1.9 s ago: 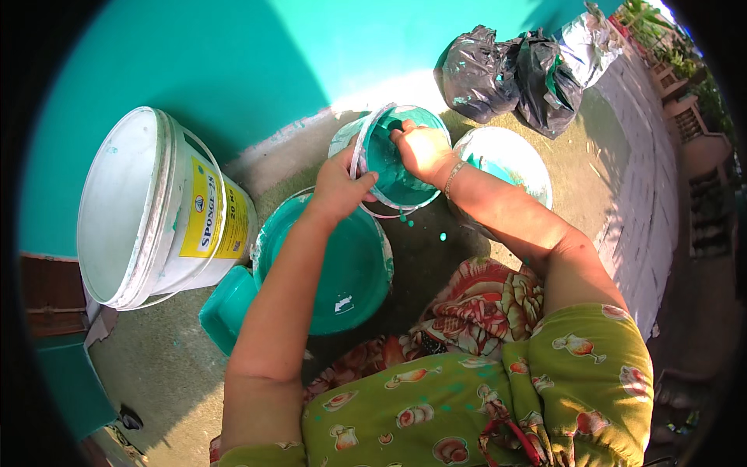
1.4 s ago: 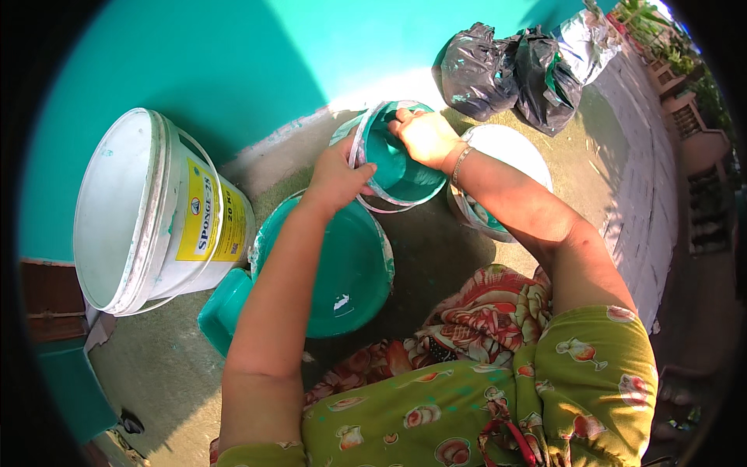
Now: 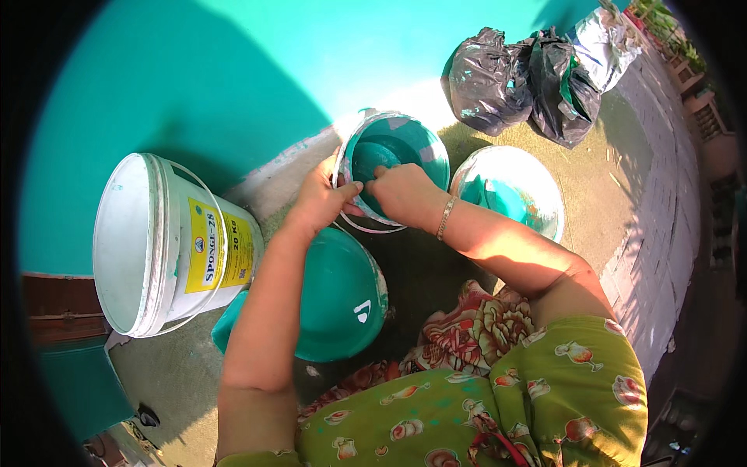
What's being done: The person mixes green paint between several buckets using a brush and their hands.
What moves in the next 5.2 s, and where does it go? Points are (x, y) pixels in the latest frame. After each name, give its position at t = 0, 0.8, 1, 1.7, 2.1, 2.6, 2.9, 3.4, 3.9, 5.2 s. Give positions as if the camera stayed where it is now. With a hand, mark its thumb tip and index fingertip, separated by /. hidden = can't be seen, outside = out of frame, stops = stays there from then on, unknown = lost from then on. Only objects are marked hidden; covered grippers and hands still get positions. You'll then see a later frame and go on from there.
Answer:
small white paint-stained bucket: (392, 166) (396, 168) (389, 171) (381, 179) (375, 174) (391, 182) (397, 180) (397, 181) (392, 181) (401, 176)
paint-covered knife with black handle: (369, 182) (408, 166) (391, 174) (399, 185) (376, 175) (419, 168) (426, 146) (423, 184) (402, 188) (386, 175)
left hand: (360, 189)/(358, 152) (368, 177)/(368, 157) (370, 178)/(370, 159) (364, 187)/(362, 147) (352, 188)/(355, 158) (369, 184)/(370, 154) (369, 176)/(373, 144) (372, 179)/(372, 150) (368, 184)/(372, 154) (377, 186)/(366, 166)
right hand: (386, 192)/(387, 191) (421, 187)/(420, 187) (403, 185)/(402, 184) (404, 190)/(409, 182) (384, 184)/(384, 177) (430, 178)/(434, 175) (448, 156)/(454, 155) (431, 193)/(435, 182) (413, 204)/(416, 197) (387, 191)/(395, 186)

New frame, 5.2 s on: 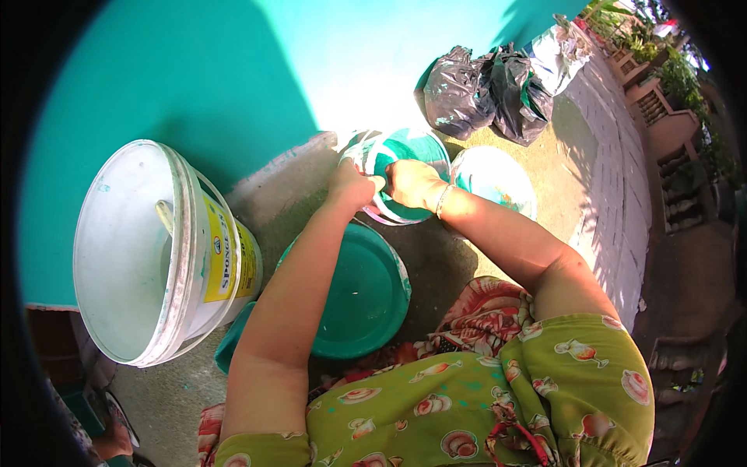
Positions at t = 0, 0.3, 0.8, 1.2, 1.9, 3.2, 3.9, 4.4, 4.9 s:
small white paint-stained bucket: (400, 174) (382, 160) (357, 77) (350, 81) (306, 146) (295, 172) (304, 191) (296, 199) (310, 190)
paint-covered knife with black handle: (386, 174) (403, 134) (416, 83) (408, 111) (389, 184) (419, 230) (437, 249) (431, 248) (376, 258)
left hand: (382, 183)/(365, 168) (351, 174)/(334, 163) (324, 137)/(296, 126) (279, 133)/(262, 117) (230, 192)/(215, 170) (261, 288)/(243, 282) (286, 306)/(265, 312) (309, 318)/(279, 323) (252, 274)/(247, 257)
right hand: (390, 188)/(394, 184) (421, 139)/(427, 127) (455, 121)/(460, 108) (452, 129)/(465, 123) (457, 184)/(447, 176) (458, 237)/(430, 203) (462, 255)/(438, 231) (456, 253)/(429, 232) (439, 246)/(416, 219)

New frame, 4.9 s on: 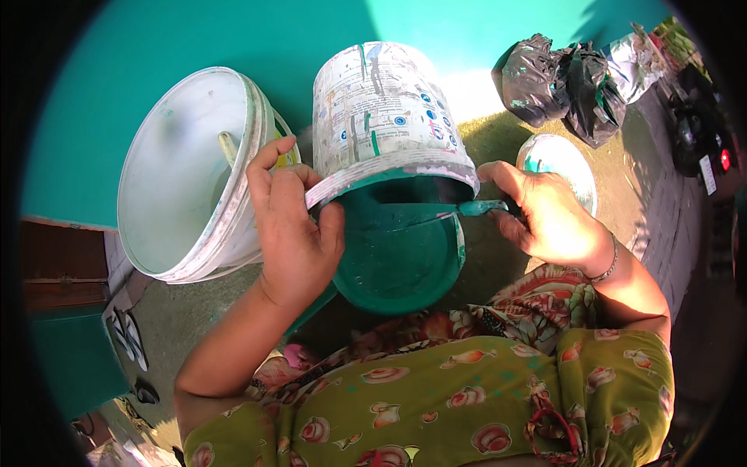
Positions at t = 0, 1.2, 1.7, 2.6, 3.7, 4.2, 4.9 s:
small white paint-stained bucket: (390, 131) (336, 121) stops
paint-covered knife with black handle: (444, 211) (412, 88) (379, 98) (411, 222) (414, 217) (379, 239) (398, 253)
left hand: (315, 201)/(314, 181) (321, 130)/(321, 137) (325, 124)/(317, 142) (354, 253)/(335, 197) (305, 304)/(299, 265) (307, 304)/(299, 269) (302, 306)/(295, 270)
right hand: (506, 212)/(490, 179) (447, 91)/(446, 73) (411, 125)/(408, 112) (429, 222)/(429, 218) (435, 220)/(432, 218) (396, 228)/(392, 225) (414, 249)/(413, 242)

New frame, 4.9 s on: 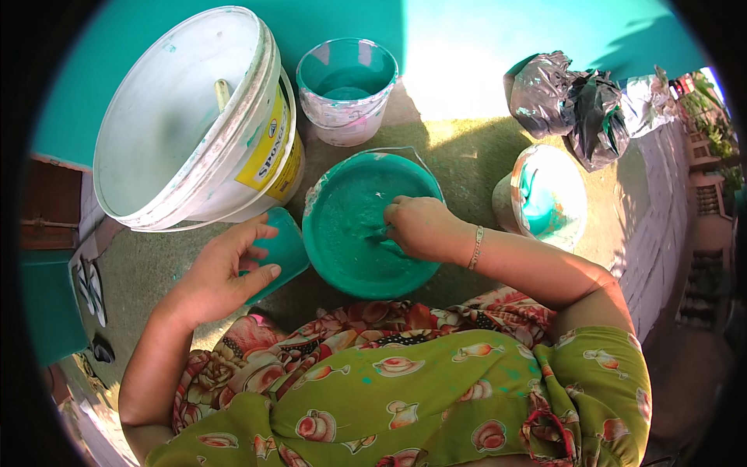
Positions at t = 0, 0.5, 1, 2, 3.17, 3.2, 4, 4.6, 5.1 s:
paint-covered knife with black handle: (381, 235) (408, 211) (431, 222) (441, 219) stops
wide white paint-stained pail: (543, 197) (543, 197) (543, 197) (542, 197) (498, 154) stops
wide green-coated paintbrush: hidden hidden (527, 183) (527, 183) (472, 130) (473, 131) (557, 114) (535, 113) (535, 92)
left hand: (274, 273)/(271, 233) (270, 275)/(271, 233) (280, 272)/(282, 234) (297, 260)/(304, 216) (454, 156)/(449, 150) (455, 155)/(449, 150) (491, 56)/(464, 61) (519, 67)/(498, 65) (517, 58)/(511, 62)
right hand: (399, 232)/(399, 225) (423, 219)/(423, 213) (450, 242)/(446, 227) (562, 218)/(558, 210) (476, 153)/(477, 144) (469, 153)/(469, 144) (531, 154)/(515, 140) (504, 135)/(496, 123) (515, 115)/(507, 102)

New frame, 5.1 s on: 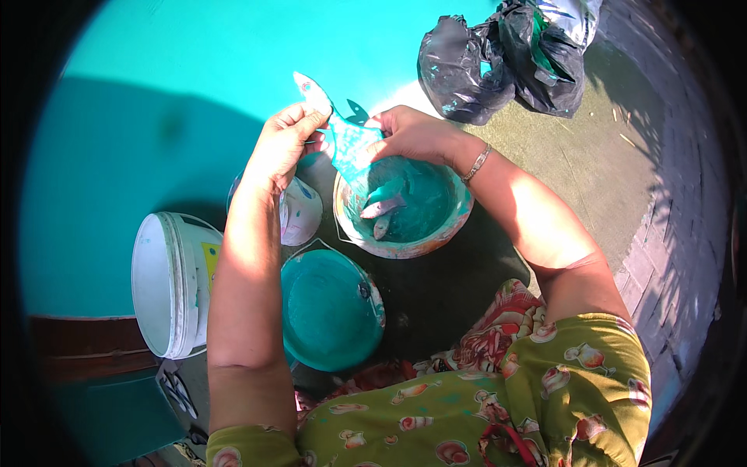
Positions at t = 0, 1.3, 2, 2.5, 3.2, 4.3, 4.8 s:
wide green-coated paintbrush: (344, 134) (342, 137) (351, 164) (359, 177) (360, 183) (361, 178) (374, 191)
wide paintbrush with pale pink handle: (386, 205) (369, 210) (413, 172) (415, 147) (388, 158) stops
small paintbrush with whitish handle: (382, 226) (382, 226) (382, 226) (382, 226) (394, 232) (403, 149) (401, 156)
green-coated paintbrush: (394, 184) (394, 184) (394, 184) (394, 184) (394, 184) (394, 184) (415, 202)
left hand: (322, 109)/(327, 113) (325, 114)/(312, 127) (338, 146)/(329, 155) (350, 166)/(339, 170) (350, 158)/(340, 153) (344, 155)/(332, 150) (356, 177)/(347, 172)
right hand: (366, 159)/(358, 148) (369, 220)/(365, 204) (417, 119)/(417, 124) (425, 83)/(426, 94) (395, 231)/(394, 222) (411, 131)/(406, 133) (455, 194)/(453, 182)

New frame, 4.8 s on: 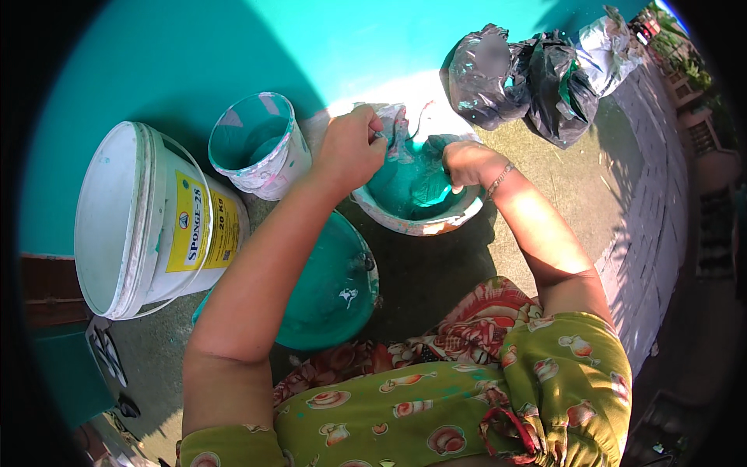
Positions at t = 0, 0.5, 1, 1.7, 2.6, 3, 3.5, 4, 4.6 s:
wide green-coated paintbrush: (379, 161) (392, 156) (390, 131) (435, 33) (444, 50) (412, 130) (385, 151) hidden hidden
green-coated paintbrush: (437, 181) (481, 144) (458, 165) (459, 161) (459, 161) (439, 156) (421, 152) (447, 141) (470, 89)
left hand: (382, 139)/(373, 131) (387, 145)/(382, 135) (377, 86)/(377, 78) outside outside (374, 104)/(366, 92) (372, 140)/(362, 127) (414, 148)/(413, 116) (468, 103)/(461, 90)
right hand: (459, 184)/(457, 173) (516, 159)/(513, 141) (488, 167)/(488, 153) (483, 100)/(476, 60) (447, 96)/(444, 97) (428, 169)/(429, 161) (422, 158)/(423, 152) (467, 135)/(472, 121) (491, 121)/(485, 103)

